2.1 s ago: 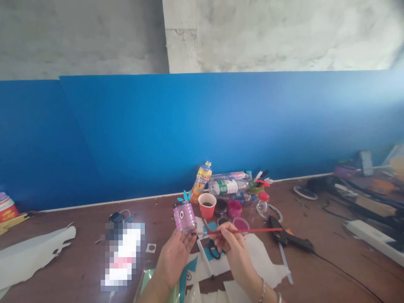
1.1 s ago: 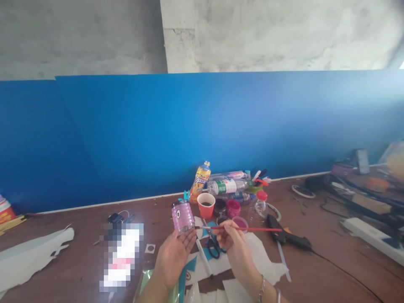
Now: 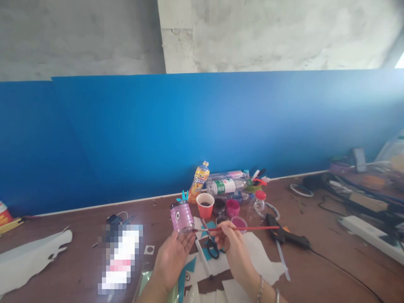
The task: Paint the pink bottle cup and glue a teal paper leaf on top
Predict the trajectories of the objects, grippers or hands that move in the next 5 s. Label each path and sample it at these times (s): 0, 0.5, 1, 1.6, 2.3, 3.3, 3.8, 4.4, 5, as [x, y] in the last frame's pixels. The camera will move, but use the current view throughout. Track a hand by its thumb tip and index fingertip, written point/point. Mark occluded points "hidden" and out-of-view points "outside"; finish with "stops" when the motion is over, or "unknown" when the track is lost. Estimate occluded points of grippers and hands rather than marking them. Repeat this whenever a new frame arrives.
long red paintbrush: [237, 229] [242, 233] [241, 233] [242, 232] [241, 232] [244, 231] [243, 231] [246, 229] [266, 206]
left hand: [179, 230]/[184, 228] [177, 236]/[176, 222] [176, 230]/[177, 221] [182, 231]/[180, 223] [183, 231]/[181, 222] [181, 231]/[181, 223] [180, 231]/[181, 222] [181, 229]/[182, 221] [187, 230]/[179, 223]
right hand: [221, 223]/[221, 231] [217, 229]/[213, 236] [219, 227]/[216, 234] [219, 227]/[216, 233] [219, 226]/[216, 233] [222, 226]/[219, 232] [220, 226]/[218, 233] [226, 223]/[224, 229] [240, 203]/[237, 205]

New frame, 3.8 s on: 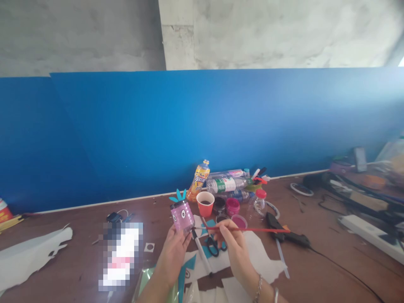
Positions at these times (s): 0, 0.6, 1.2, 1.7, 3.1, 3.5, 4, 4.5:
long red paintbrush: [243, 229] [246, 228] [266, 204] [255, 195] [259, 199] [244, 205] [237, 222] [237, 223]
right hand: [220, 224]/[218, 231] [226, 221]/[224, 227] [240, 202]/[237, 204] [236, 197]/[233, 201] [239, 204]/[237, 207] [230, 209]/[230, 213] [221, 220]/[222, 227] [222, 219]/[223, 227]

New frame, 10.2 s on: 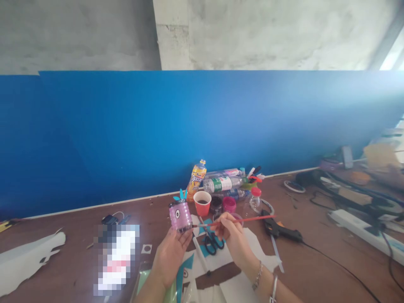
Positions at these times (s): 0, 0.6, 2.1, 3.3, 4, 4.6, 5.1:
long red paintbrush: [234, 221] [232, 221] [244, 233] [239, 226] stops
right hand: [220, 217]/[220, 225] [220, 217]/[221, 224] [217, 226]/[211, 234] [219, 220]/[214, 227] [220, 221]/[214, 228] [218, 223]/[212, 230] [216, 224]/[210, 231]

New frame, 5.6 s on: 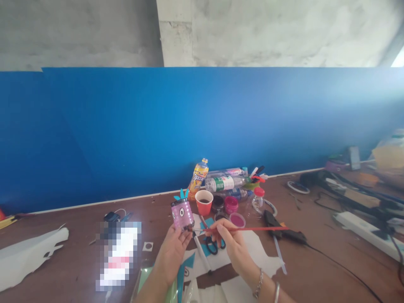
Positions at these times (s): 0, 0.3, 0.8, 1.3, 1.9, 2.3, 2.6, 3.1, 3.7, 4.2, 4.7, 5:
right hand: [217, 224]/[212, 232] [217, 226]/[212, 234] [216, 228]/[209, 234] [216, 226]/[209, 233] [216, 227]/[209, 234] [217, 226]/[211, 232] [218, 224]/[212, 230] [220, 221]/[215, 227] [223, 219]/[220, 225] [221, 220]/[216, 226] [221, 220]/[217, 226] [223, 218]/[220, 224]

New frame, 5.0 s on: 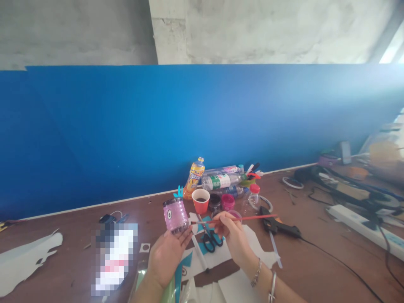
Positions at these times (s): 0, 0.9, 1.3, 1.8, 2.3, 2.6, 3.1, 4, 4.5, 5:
pink bottle cup with eyes and teal leaves: [175, 215] [177, 214] [177, 214] [178, 213] [178, 214] [179, 214] [181, 215] [188, 218] [191, 220] [194, 222]
long red paintbrush: [234, 220] [240, 240] [242, 243] [242, 240] [249, 238] [247, 244] [242, 246] [259, 241] [257, 229] [253, 232]
left hand: [170, 228]/[182, 223] [177, 226]/[175, 217] [177, 226]/[175, 216] [176, 226]/[175, 216] [178, 224]/[172, 219] [181, 225]/[172, 219] [185, 227]/[168, 218] [189, 232]/[172, 218] [191, 234]/[174, 219] [193, 237]/[176, 219]
right hand: [220, 216]/[217, 222] [210, 231]/[202, 236] [211, 232]/[203, 237] [213, 230]/[205, 236] [221, 227]/[213, 232] [220, 228]/[211, 230] [225, 224]/[216, 218] [233, 217]/[225, 217] [230, 213]/[223, 214] [223, 217]/[217, 220]

